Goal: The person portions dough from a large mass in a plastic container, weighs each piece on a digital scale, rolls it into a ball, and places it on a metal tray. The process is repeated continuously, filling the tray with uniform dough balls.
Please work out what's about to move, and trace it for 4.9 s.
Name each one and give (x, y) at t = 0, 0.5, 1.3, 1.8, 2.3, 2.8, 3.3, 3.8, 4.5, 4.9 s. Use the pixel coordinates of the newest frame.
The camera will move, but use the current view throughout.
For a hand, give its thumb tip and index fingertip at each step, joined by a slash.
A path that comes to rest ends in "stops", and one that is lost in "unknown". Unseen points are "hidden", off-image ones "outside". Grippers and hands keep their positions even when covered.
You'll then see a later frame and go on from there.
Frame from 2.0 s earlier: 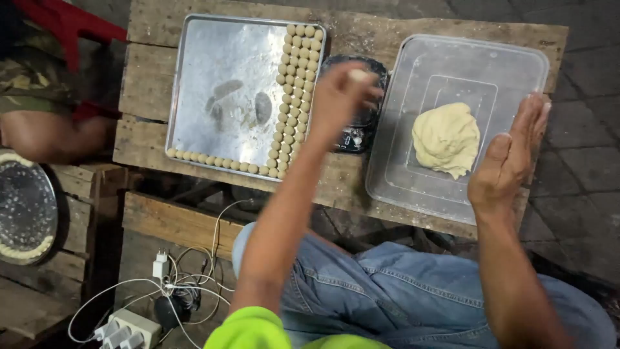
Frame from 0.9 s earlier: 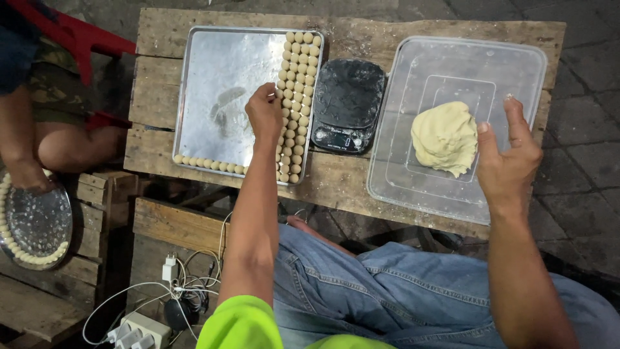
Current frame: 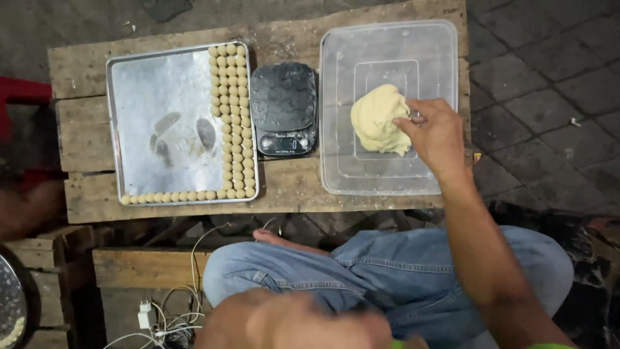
small dough ball: hidden hidden (396, 111) (292, 89) (281, 95) (281, 95) (285, 95) (363, 121) (368, 112) (372, 118)
left hand: (337, 171)/(342, 162) (391, 146)/(398, 112) (398, 129)/(392, 100) (295, 94)/(293, 79) (400, 130)/(396, 116) (381, 128)/(384, 120) (280, 105)/(281, 86) (363, 127)/(363, 118) (367, 117)/(362, 108) (366, 116)/(367, 115)
right hand: (401, 116)/(414, 96) (407, 106)/(408, 102) (401, 111)/(400, 100) (401, 100)/(397, 97) (417, 92)/(414, 87) (409, 96)/(408, 90) (396, 105)/(396, 96) (367, 126)/(369, 114) (376, 116)/(380, 107) (381, 124)/(385, 106)

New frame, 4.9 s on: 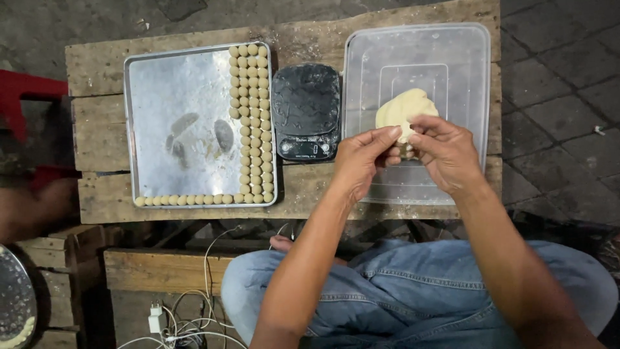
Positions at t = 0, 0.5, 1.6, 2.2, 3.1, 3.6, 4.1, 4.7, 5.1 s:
small dough ball: (404, 134) (399, 127) hidden hidden (395, 152) (327, 106) (230, 100) (228, 124) (231, 124)
left hand: (398, 131)/(397, 130) (399, 126)/(400, 119) (397, 135)/(429, 126) (408, 143)/(433, 142) (387, 130)/(411, 125) (337, 107)/(336, 93) (244, 105)/(233, 99) (231, 127)/(223, 118) (230, 130)/(220, 112)
right hand: (411, 139)/(415, 121) (410, 130)/(416, 108) (411, 185)/(406, 128) (416, 156)/(420, 102) (452, 140)/(436, 89) (456, 122)/(440, 90) unknown

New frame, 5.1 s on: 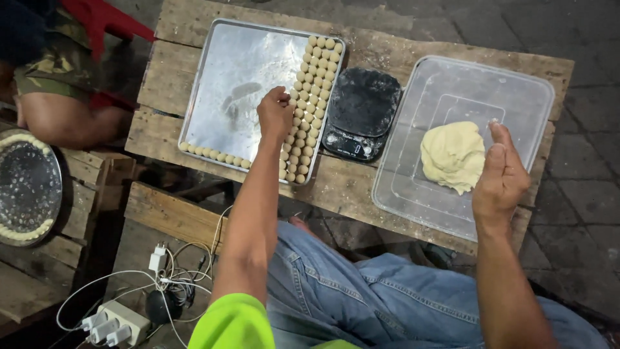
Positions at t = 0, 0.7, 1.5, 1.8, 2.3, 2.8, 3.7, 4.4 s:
small dough ball: hidden hidden (483, 158) (481, 146) (387, 103) (368, 102) (368, 102) (446, 148)
left hand: (286, 107)/(283, 89) (441, 180)/(456, 141) (448, 193)/(468, 152) (471, 168)/(470, 142) (383, 107)/(383, 103) (353, 85)/(345, 73) (365, 104)/(357, 90) (453, 154)/(453, 144)
right hand: (498, 147)/(499, 127) (463, 170)/(482, 152) (480, 163)/(489, 150) (487, 152)/(490, 140) (500, 142)/(486, 134) (493, 140)/(489, 133) (485, 139)/(484, 134) (456, 152)/(460, 145)

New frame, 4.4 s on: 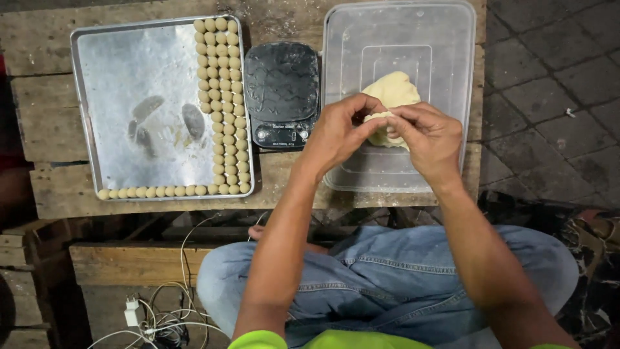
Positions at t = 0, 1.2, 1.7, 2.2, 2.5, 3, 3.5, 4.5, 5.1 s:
small dough ball: (378, 117) (286, 95) (286, 95) (294, 94) (372, 117) (386, 115) (387, 111) (397, 112) hidden
left hand: (386, 123)/(383, 111) (248, 65)/(234, 45) (259, 69)/(250, 53) (294, 98)/(291, 91) (368, 123)/(369, 110) (387, 122)/(386, 103) (385, 109)/(383, 103) (395, 104)/(405, 104) (409, 142)/(432, 137)
right hand: (390, 117)/(392, 108) (428, 102)/(422, 90) (423, 102)/(418, 92) (402, 108)/(404, 95) (380, 123)/(384, 109) (390, 116)/(396, 104) (389, 116)/(391, 108) (386, 123)/(393, 115) (416, 108)/(426, 83)

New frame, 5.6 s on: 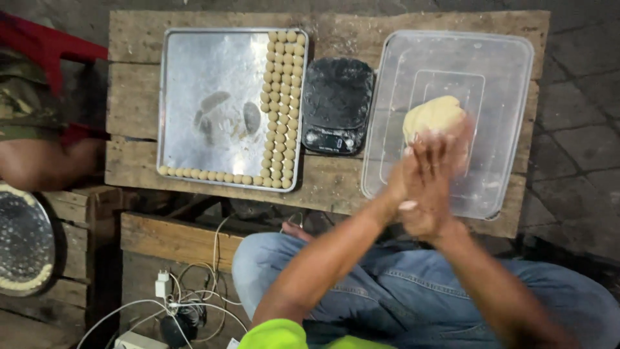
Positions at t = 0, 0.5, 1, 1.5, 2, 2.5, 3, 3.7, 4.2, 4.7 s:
small dough ball: hidden hidden (266, 102) (266, 107) (266, 112) stops
small dough piece: hidden hidden hidden hidden hidden hidden hidden (460, 139) (461, 128) (389, 104)
left hand: (402, 147)/(431, 112) (454, 160)/(465, 160) (272, 103)/(270, 93) (255, 122)/(255, 108) (266, 115)/(256, 96) (420, 169)/(428, 126) (435, 173)/(444, 133) (432, 173)/(442, 133) (438, 166)/(439, 126) (389, 106)/(387, 95)
right hand: (407, 199)/(417, 148) (470, 146)/(497, 100) (503, 122)/(515, 92) (492, 119)/(508, 96) (500, 125)/(499, 113) (443, 136)/(466, 117) (454, 135)/(461, 125) (450, 139)/(455, 128) (455, 132)/(466, 114) (477, 121)/(465, 103)

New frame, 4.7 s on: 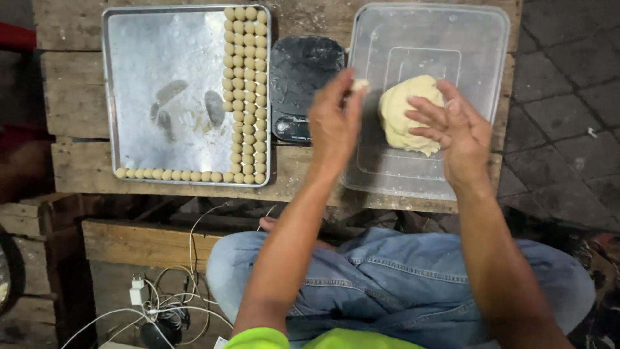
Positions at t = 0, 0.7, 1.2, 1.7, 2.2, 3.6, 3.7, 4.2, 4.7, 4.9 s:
small dough piece: (359, 86) (300, 86) (300, 86) (302, 84) (305, 80) (304, 82) (303, 84) (302, 83) (304, 85) (348, 91)
left hand: (360, 89)/(357, 76) (248, 56)/(224, 36) (263, 60)/(247, 41) (300, 82)/(291, 64) (400, 124)/(408, 99) (303, 87)/(301, 80) (299, 86)/(298, 77) (282, 73)/(272, 53) (304, 86)/(301, 75) (349, 96)/(348, 86)
right hand: (453, 102)/(439, 82) (461, 91)/(463, 79) (456, 94)/(462, 81) (455, 101)/(456, 92) (426, 116)/(437, 103) (424, 108)/(423, 98) (428, 106)/(427, 96) (439, 97)/(437, 93) (427, 104)/(426, 97) (409, 113)/(411, 100)

